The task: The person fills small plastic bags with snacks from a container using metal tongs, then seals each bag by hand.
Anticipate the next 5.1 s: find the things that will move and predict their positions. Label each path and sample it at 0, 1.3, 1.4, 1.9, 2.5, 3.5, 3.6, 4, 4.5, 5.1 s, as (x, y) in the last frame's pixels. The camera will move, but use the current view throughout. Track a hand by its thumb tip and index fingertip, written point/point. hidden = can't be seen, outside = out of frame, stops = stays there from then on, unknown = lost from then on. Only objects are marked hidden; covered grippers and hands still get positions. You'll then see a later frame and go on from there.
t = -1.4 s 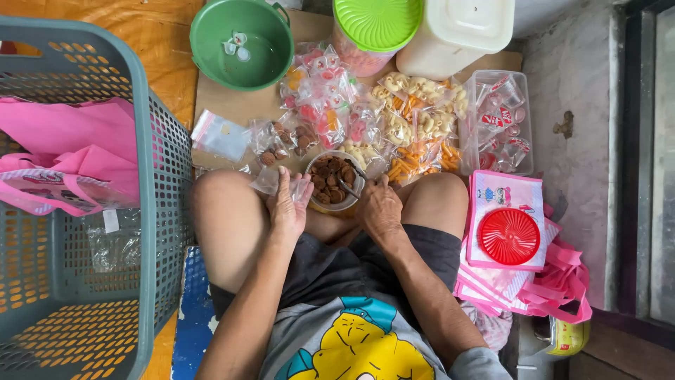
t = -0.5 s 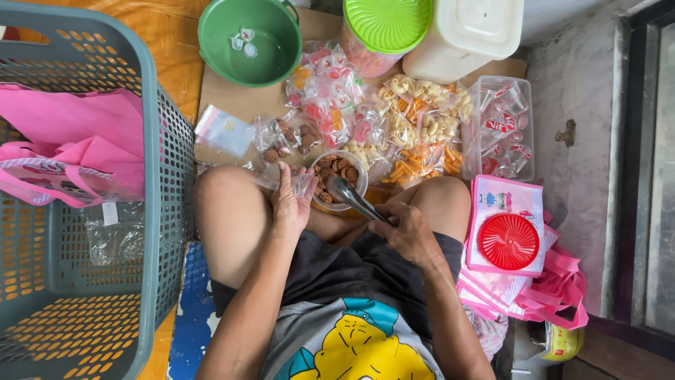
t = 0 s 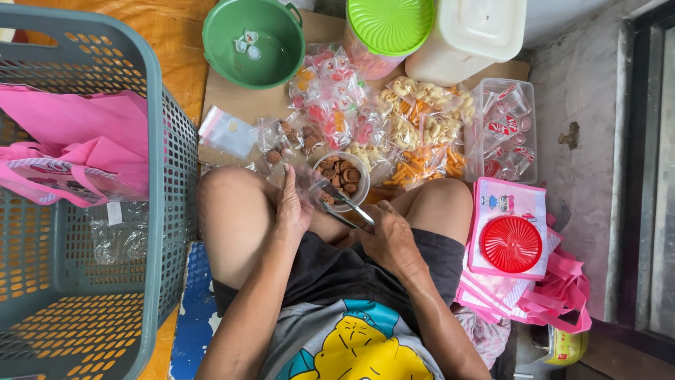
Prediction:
metal tongs: (346, 210) (361, 194) (358, 196) (357, 190) (355, 188) (356, 188) (357, 188) (368, 198) (347, 207) (354, 188)
left hand: (287, 164)/(304, 168) (312, 169)/(308, 171) (311, 169)/(306, 171) (309, 167)/(305, 172) (306, 167)/(304, 173) (303, 166)/(301, 173) (303, 166)/(301, 173) (299, 166)/(298, 173) (311, 166)/(310, 169) (298, 166)/(300, 168)
right hand: (353, 234)/(356, 214) (371, 214)/(377, 199) (372, 214)/(378, 203) (364, 199)/(362, 200) (369, 195)/(368, 196) (373, 198)/(363, 193) (376, 199)/(367, 196) (379, 218)/(378, 199) (361, 228)/(363, 211) (372, 198)/(368, 190)

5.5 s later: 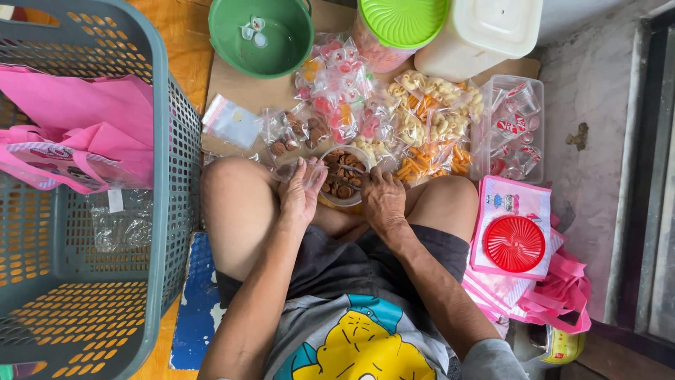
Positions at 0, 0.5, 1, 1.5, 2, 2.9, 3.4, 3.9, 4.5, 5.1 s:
metal tongs: (352, 176) (352, 176) (369, 188) (343, 202) (363, 196) (359, 184) (343, 193) stops
right hand: (369, 189)/(368, 179) (369, 188)/(367, 177) (379, 209)/(380, 192) (353, 225)/(357, 207) (373, 211)/(374, 191) (368, 194)/(364, 188) (359, 208)/(359, 200) (356, 207)/(362, 203) stops

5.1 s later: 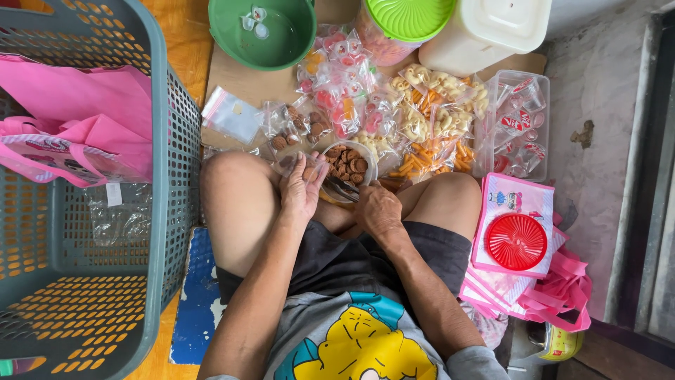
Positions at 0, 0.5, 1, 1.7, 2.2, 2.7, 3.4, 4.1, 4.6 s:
metal tongs: (344, 190) (377, 195) (350, 196) (369, 189) (379, 176) stops
small clear plastic bag: (302, 166) (300, 164) (300, 165) (314, 172) (342, 173) (359, 187) (355, 192) stops
left hand: (303, 152)/(305, 152) (301, 152)/(306, 152) (302, 153)/(307, 152) (309, 159)/(315, 156) (309, 161)/(317, 158) (360, 189)/(357, 183) (351, 186)/(340, 175) stops
right hand: (362, 202)/(366, 197) (393, 222)/(392, 208) (363, 219)/(365, 203) (351, 197)/(369, 173) (361, 180)/(361, 182) (369, 186)/(366, 189) (366, 188)/(372, 180) (360, 190)/(367, 181) (359, 190)/(367, 181)

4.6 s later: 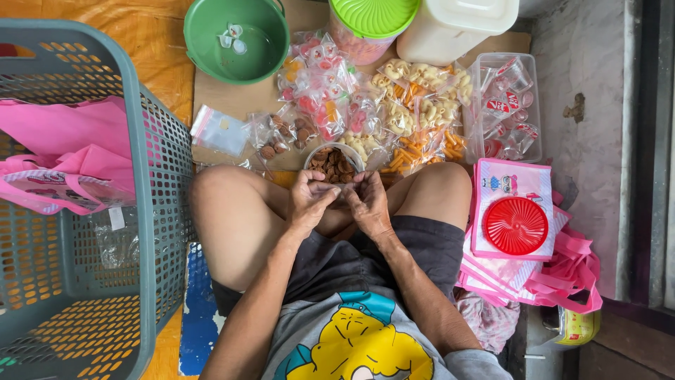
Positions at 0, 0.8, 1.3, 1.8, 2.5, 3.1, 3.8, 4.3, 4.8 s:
small clear plastic bag: (340, 193) (340, 195) (277, 146) (280, 126) (274, 129) stops
small clear plastic bag: hidden hidden hidden hidden (226, 134) (304, 170) (319, 205) (332, 202) (332, 202)
left hand: (339, 190)/(325, 177) (326, 187)/(314, 180) (261, 136)/(252, 134) (262, 120)/(263, 115) (254, 144)/(227, 140) (253, 146)/(286, 163) (326, 196)/(296, 182) (343, 216)/(321, 197) (336, 203)/(323, 198)
right hand: (345, 190)/(353, 181) (359, 184)/(369, 182) (382, 174)/(389, 172) (347, 192)/(359, 182) (350, 189)/(359, 183) (356, 177)/(353, 174) (337, 205)/(348, 195) (331, 204)/(345, 199) (333, 203)/(333, 197)

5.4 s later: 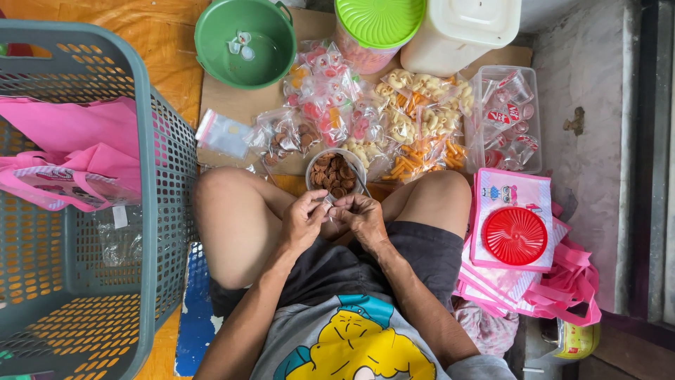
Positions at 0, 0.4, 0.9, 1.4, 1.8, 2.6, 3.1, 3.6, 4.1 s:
metal tongs: (360, 182) (360, 182) (360, 182) (360, 182) (360, 182) (353, 193) (358, 187) (357, 187) (334, 210)
small clear plastic bag: (331, 209) (328, 207) (330, 202) (329, 197) (332, 180) (285, 186) stops
left hand: (328, 205)/(327, 193) (324, 211)/(328, 200) (325, 211)/(320, 196) (316, 205)/(312, 197) (323, 192)/(312, 199) (286, 171)/(297, 175) (288, 168)/(299, 173) (285, 167)/(299, 173) (282, 164)/(300, 169)
right hand: (329, 212)/(333, 206) (331, 216)/(333, 209) (332, 213)/(334, 208) (331, 210)/(330, 209) (334, 194)/(345, 194) (352, 211)/(360, 176) (363, 207)/(370, 197) (365, 212)/(374, 204) (354, 233)/(355, 219)

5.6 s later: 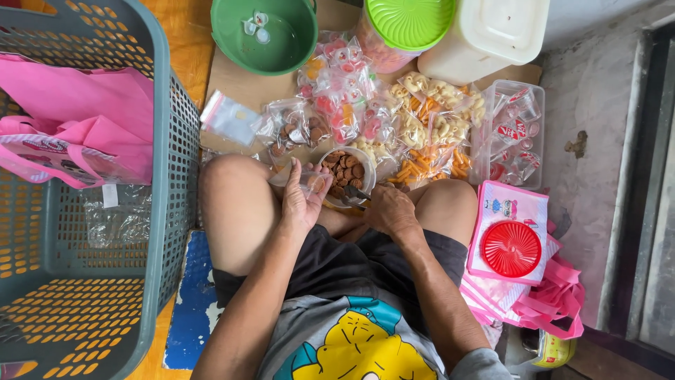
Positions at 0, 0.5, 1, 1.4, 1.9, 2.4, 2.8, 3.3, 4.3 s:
metal tongs: (361, 195) (371, 201) (357, 205) (379, 197) (366, 190) (366, 190) (375, 198) (346, 201) (361, 195)
right hand: (367, 211)/(377, 204) (376, 213)/(378, 205) (374, 224)/(374, 207) (386, 217)/(393, 195) (374, 204)/(381, 198) (375, 201)/(384, 191) (395, 221)/(395, 204) (366, 219)/(366, 203) (367, 205)/(378, 193)

